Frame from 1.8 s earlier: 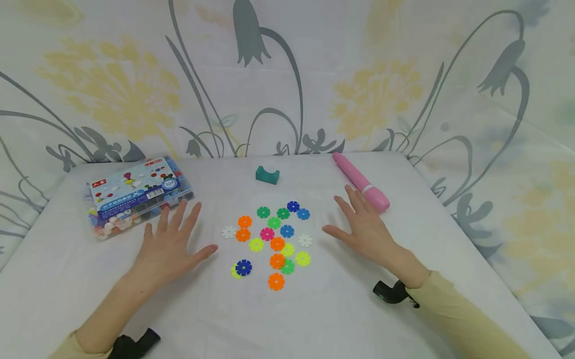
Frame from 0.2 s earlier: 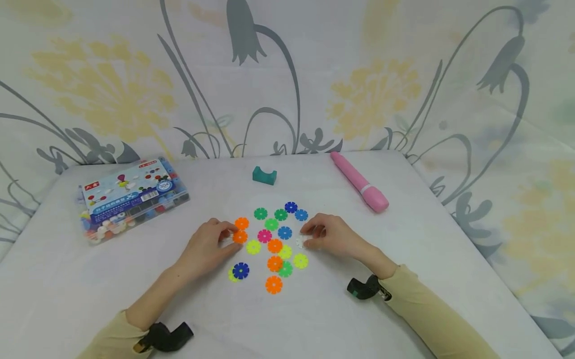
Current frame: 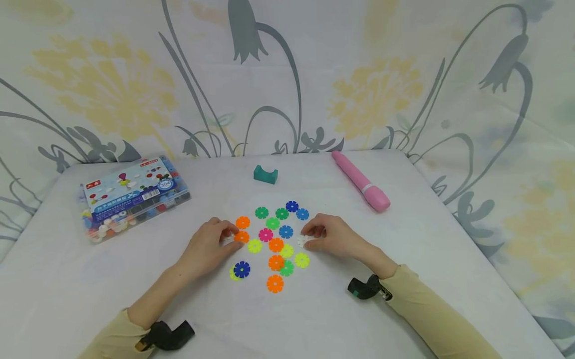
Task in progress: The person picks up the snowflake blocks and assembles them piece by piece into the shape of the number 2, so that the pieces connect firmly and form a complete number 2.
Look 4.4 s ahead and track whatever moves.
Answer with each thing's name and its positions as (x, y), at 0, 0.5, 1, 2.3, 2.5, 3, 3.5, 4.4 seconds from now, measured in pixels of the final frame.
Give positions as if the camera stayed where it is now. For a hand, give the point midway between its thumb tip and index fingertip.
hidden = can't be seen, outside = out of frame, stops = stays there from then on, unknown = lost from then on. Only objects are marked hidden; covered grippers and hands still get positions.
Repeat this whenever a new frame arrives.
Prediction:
orange snowflake block: (242, 237) (242, 238) (243, 239) (253, 228) stops
white snowflake block: (304, 240) (304, 240) (304, 239) (271, 223) (271, 223) stops
left hand: (242, 239) (242, 239) (242, 238) (251, 224) (252, 224) (252, 224) (255, 226) (256, 229)
right hand: (306, 239) (306, 240) (307, 240) (276, 228) (276, 228) (273, 231) stops

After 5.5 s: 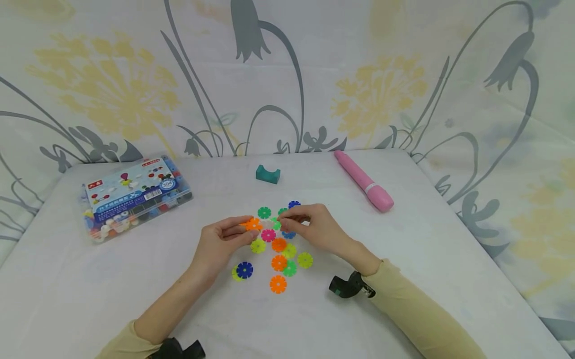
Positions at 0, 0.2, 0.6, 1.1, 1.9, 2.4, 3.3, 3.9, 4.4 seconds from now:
light blue snowflake block: (288, 233) (288, 233) (288, 233) (289, 232) (289, 233) (290, 232) (281, 222) stops
right hand: (283, 224) (289, 217) (291, 225) (290, 231) (291, 232) (291, 231) (283, 221) stops

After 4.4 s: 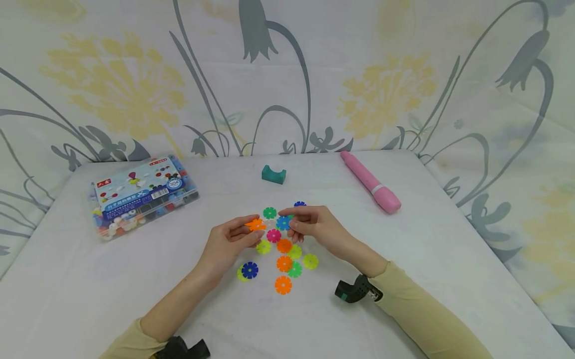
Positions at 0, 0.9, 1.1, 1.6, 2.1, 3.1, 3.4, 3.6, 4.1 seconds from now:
orange snowflake block: (258, 225) (258, 228) (257, 228) (258, 228) (259, 230) (257, 230) (257, 236) (253, 240) (245, 242)
white snowflake block: (270, 224) (270, 225) (270, 225) (270, 226) (270, 227) (269, 225) (267, 229) (264, 234) (257, 235)
light blue snowflake block: (284, 223) (283, 224) (283, 224) (283, 225) (281, 224) (280, 221) (278, 225) (274, 229) (268, 232)
left hand: (262, 224) (263, 226) (263, 226) (263, 226) (265, 231) (264, 228) (270, 229) stops
right hand: (287, 219) (285, 222) (285, 222) (284, 223) (283, 223) (284, 219) (284, 222) (281, 225) (277, 230)

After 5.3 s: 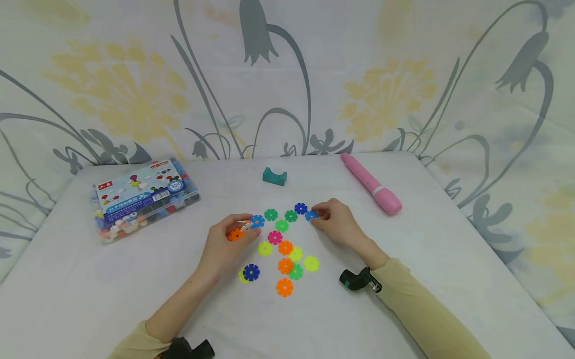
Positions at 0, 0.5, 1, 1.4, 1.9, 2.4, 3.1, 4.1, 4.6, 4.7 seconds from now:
white snowflake block: (246, 226) (249, 228) (252, 231) stops
light blue snowflake block: (312, 215) (312, 216) (286, 217) (282, 222) (278, 225) (277, 225) (276, 229) stops
left hand: (258, 222) (262, 225) (264, 225) (265, 226) (264, 225) (264, 224) (266, 228) stops
right hand: (314, 215) (314, 216) (291, 221) (287, 225) (285, 227) (284, 229) (281, 233) (279, 238) stops

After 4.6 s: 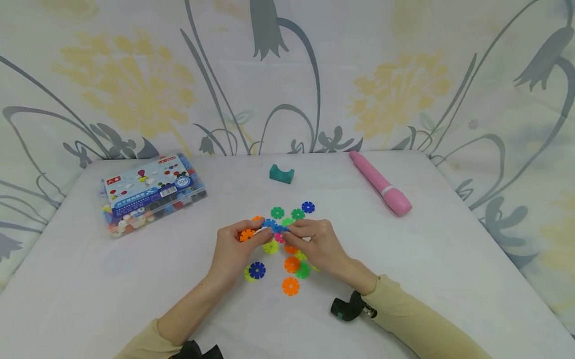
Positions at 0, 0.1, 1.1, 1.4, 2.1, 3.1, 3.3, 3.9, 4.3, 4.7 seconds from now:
yellow snowflake block: (316, 267) (316, 267) (316, 267) (316, 267) (318, 264) (299, 238) (293, 228) stops
right hand: (285, 235) (285, 236) (286, 235) (290, 231) (315, 257) (301, 239) (297, 227) (296, 224) stops

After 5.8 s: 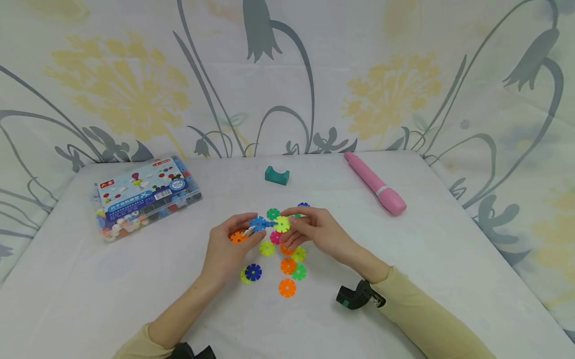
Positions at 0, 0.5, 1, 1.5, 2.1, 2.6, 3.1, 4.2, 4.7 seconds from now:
orange snowflake block: (238, 237) (242, 242) (249, 268) (250, 270) (251, 269) (249, 267) (249, 266) (259, 271) (261, 275)
white snowflake block: (249, 231) (251, 237) hidden hidden (253, 257) hidden hidden (258, 257) (260, 261)
light blue snowflake block: (258, 223) (259, 228) (255, 239) (254, 240) (252, 239) (251, 238) (251, 238) (257, 248) (259, 253)
light blue snowflake block: (270, 223) (270, 226) (266, 235) hidden hidden hidden hidden hidden hidden
yellow snowflake block: (299, 255) (299, 255) (299, 255) (299, 255) (299, 255) (299, 254) (299, 252) (284, 230) (284, 233)
left hand: (264, 223) (266, 226) (276, 232) (275, 231) (273, 227) (272, 228) (273, 228) (271, 225) (274, 229)
right hand: (287, 219) (288, 222) (285, 227) (284, 227) (295, 226) (296, 251) (299, 254) (289, 243) (289, 244)

